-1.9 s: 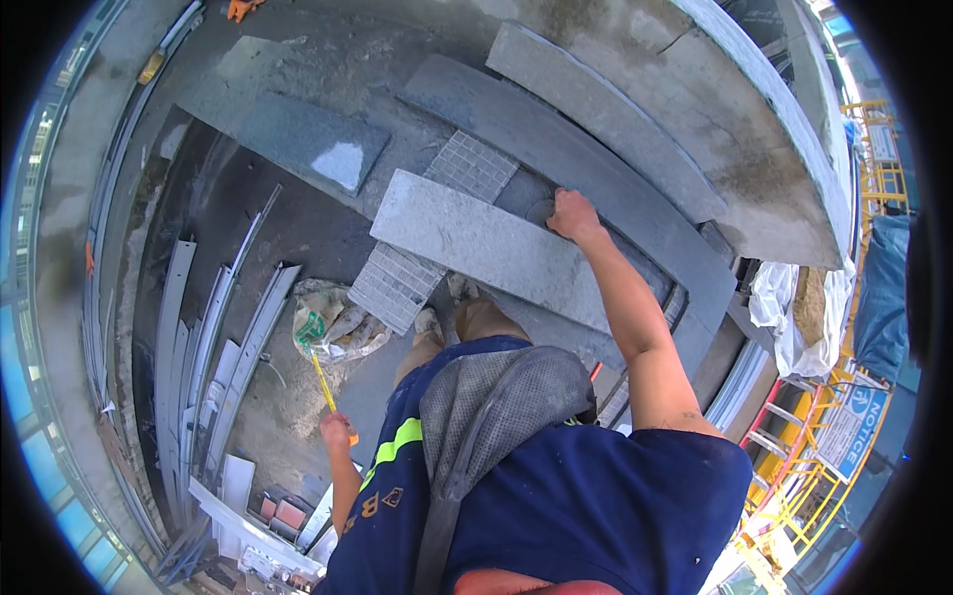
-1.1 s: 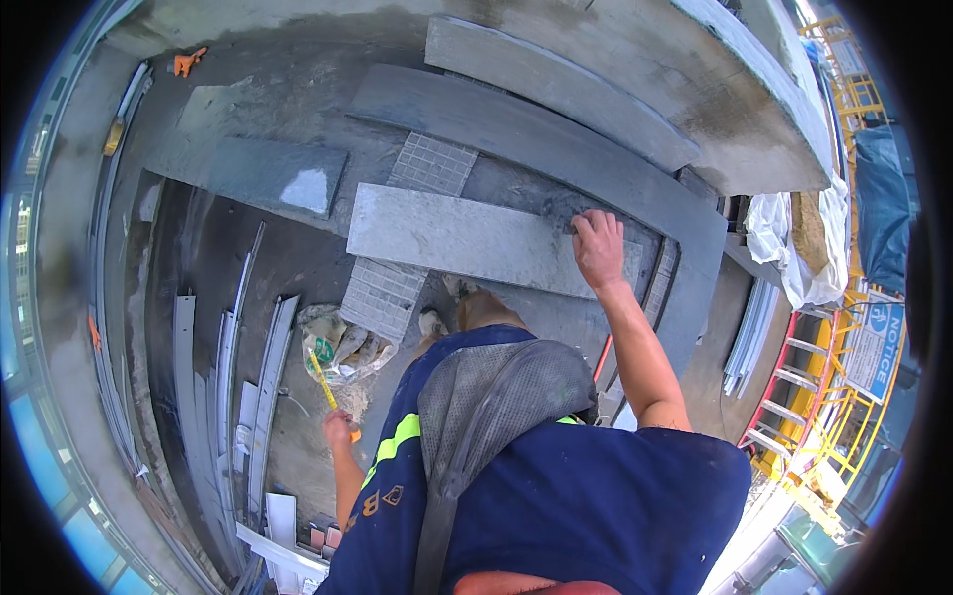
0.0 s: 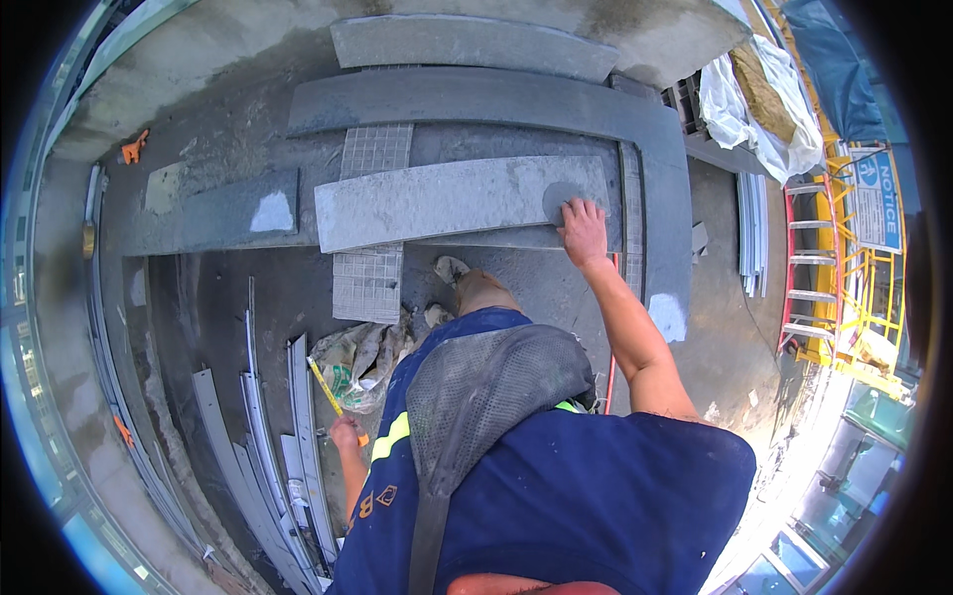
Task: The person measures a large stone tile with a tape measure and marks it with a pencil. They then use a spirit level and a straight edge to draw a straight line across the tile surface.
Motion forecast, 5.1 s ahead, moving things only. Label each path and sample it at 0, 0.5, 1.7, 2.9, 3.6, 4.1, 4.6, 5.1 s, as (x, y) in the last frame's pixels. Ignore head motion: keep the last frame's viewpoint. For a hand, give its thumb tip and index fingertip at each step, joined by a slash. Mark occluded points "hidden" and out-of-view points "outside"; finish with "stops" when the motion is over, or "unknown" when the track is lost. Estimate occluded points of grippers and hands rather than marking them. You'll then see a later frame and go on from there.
orange tape measure with yellow blade: (353, 436) (354, 438) (388, 408) (641, 287) (749, 253) (765, 260) (807, 161) (787, 158)
dark round grinding disc: (564, 202) (560, 230) (707, 329) (781, 383) (818, 327) (831, 300) (833, 226) (826, 164)
left hand: (345, 416)/(352, 418) (349, 420)/(355, 424) (388, 403)/(391, 407) (646, 284)/(640, 290) (752, 252)/(748, 253) (767, 258)/(763, 259) (807, 153)/(807, 160) (787, 155)/(785, 158)
right hand: (564, 228)/(565, 209) (557, 248)/(560, 223) (713, 340)/(710, 331) (781, 386)/(783, 385) (763, 388)/(759, 392) (832, 300)/(832, 301) (828, 257)/(826, 258) (827, 163)/(825, 162)

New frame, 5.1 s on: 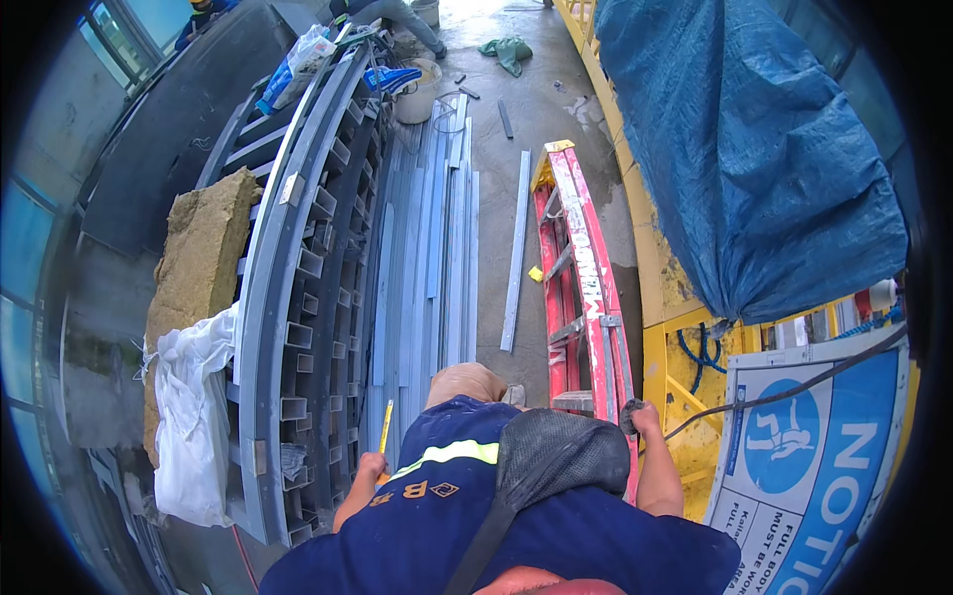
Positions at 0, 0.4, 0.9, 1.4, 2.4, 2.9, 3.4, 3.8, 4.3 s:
orange tape measure with yellow blade: (378, 470) (383, 344) (427, 141) (448, 77) (449, 58) (471, 43) (473, 44) (466, 26) (478, 35)
dark round grinding disc: (633, 416) (694, 132) (722, 50) (703, 15) outside outside outside outside outside
left hand: (383, 464)/(385, 466) (388, 335)/(392, 340) (437, 131)/(437, 136) (458, 74)/(456, 77) (461, 58)/(458, 62) (480, 42)/(479, 45) (479, 41)/(475, 44) (468, 24)/(470, 25) (477, 34)/(480, 36)
right hand: (634, 414)/(639, 406) (693, 136)/(696, 127) (716, 52)/(718, 49) (700, 9)/(711, 17) outside outside outside outside outside

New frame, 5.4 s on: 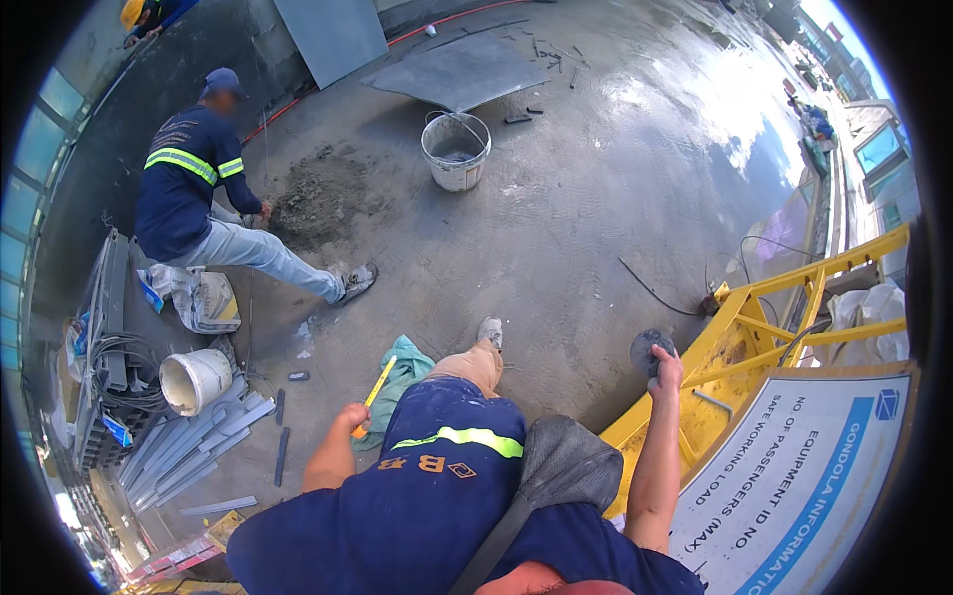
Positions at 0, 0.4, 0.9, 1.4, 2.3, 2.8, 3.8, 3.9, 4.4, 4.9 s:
orange tape measure with yellow blade: (359, 425) (423, 274) (462, 274) (465, 229) (503, 161) (487, 145) (382, 171) (380, 155) (428, 100) (429, 100)
dark round grinding disc: (652, 354) (675, 275) (687, 207) (646, 144) (592, 70) (583, 59) (591, 86) (595, 86) (631, 102) (674, 135)
left hand: (367, 412)/(370, 416) (434, 256)/(433, 266) (466, 256)/(470, 267) (465, 216)/(470, 223) (498, 158)/(502, 156) (479, 140)/(484, 140) (381, 163)/(387, 163) (379, 149)/(384, 148) (429, 94)/(433, 100) (433, 95)/(435, 100)
right hand: (655, 345)/(656, 341) (638, 381)/(641, 378) (685, 205)/(685, 204) (646, 144)/(646, 143) (589, 67)/(589, 69) (581, 58)/(579, 58) (590, 87)/(593, 89) (594, 87)/(597, 88) (627, 101)/(628, 103) (671, 136)/(671, 138)

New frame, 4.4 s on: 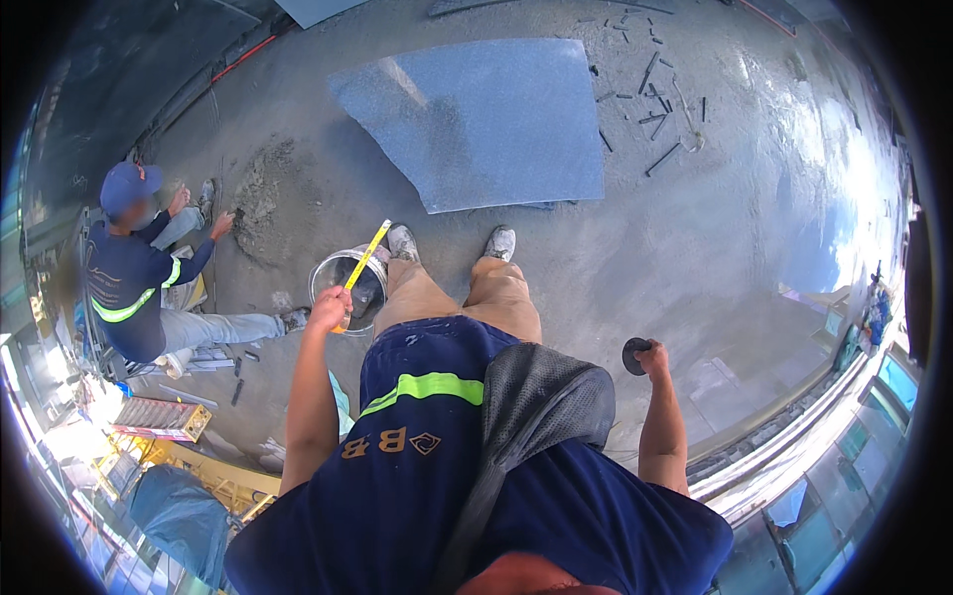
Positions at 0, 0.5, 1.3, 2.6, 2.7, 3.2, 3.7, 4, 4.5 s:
orange tape measure with yellow blade: (338, 317) (343, 305) (320, 344) (396, 244) (384, 245) (384, 215) (494, 149) (534, 141) (525, 138)
dark round grinding disc: (639, 356) (639, 414) (574, 367) (550, 328) (553, 322) (542, 338) (526, 373) (537, 393) (540, 387)
left hand: (347, 289)/(349, 303) (356, 283)/(356, 295) (325, 326)/(328, 336) (414, 231)/(410, 236) (402, 235)/(399, 240) (403, 202)/(399, 208) (511, 144)/(503, 150) (549, 134)/(541, 140) (540, 131)/(531, 136)
right hand: (634, 354)/(640, 347) (632, 415)/(636, 409) (570, 369)/(580, 360) (551, 319)/(553, 318) (553, 318)/(556, 316) (538, 331)/(548, 330) (524, 366)/(532, 370) (535, 386)/(540, 392) (539, 380)/(544, 385)

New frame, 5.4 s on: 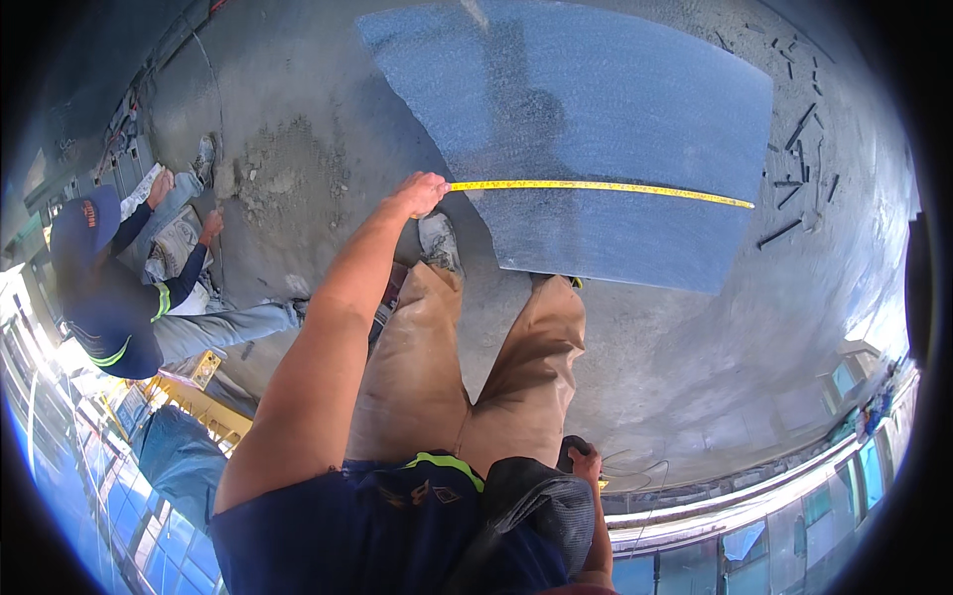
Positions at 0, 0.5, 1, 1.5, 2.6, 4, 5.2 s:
orange tape measure with yellow blade: (424, 196) (431, 167) (434, 168) (430, 175) (426, 198) stops
left hand: (449, 186)/(440, 196) (453, 161)/(442, 169) (454, 162)/(445, 167) (453, 169)/(443, 177) (453, 193)/(439, 202) (453, 194)/(440, 203) (454, 193)/(448, 199)

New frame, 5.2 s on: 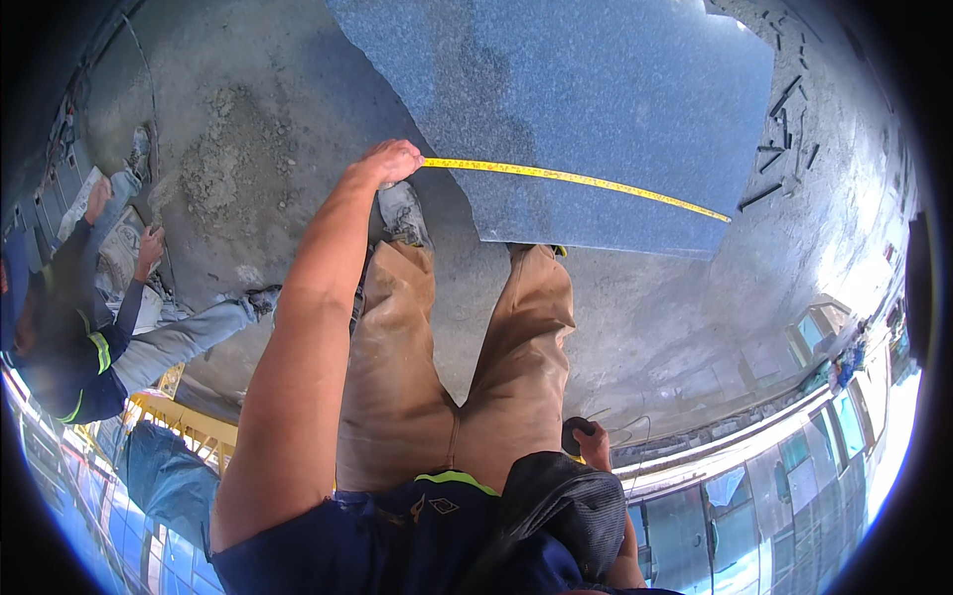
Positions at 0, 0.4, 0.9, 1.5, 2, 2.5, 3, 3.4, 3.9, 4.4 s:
orange tape measure with yellow blade: (395, 167) (397, 173) (399, 172) (400, 172) (397, 157) (394, 102) (381, 101) (368, 119) (363, 110) (362, 83)
left hand: (422, 158)/(413, 165) (423, 165)/(415, 171) (423, 165)/(415, 172) (424, 164)/(419, 171) (421, 147)/(414, 154) (418, 90)/(406, 101) (410, 87)/(397, 102) (395, 104)/(384, 117) (393, 93)/(379, 109) (391, 69)/(375, 85)

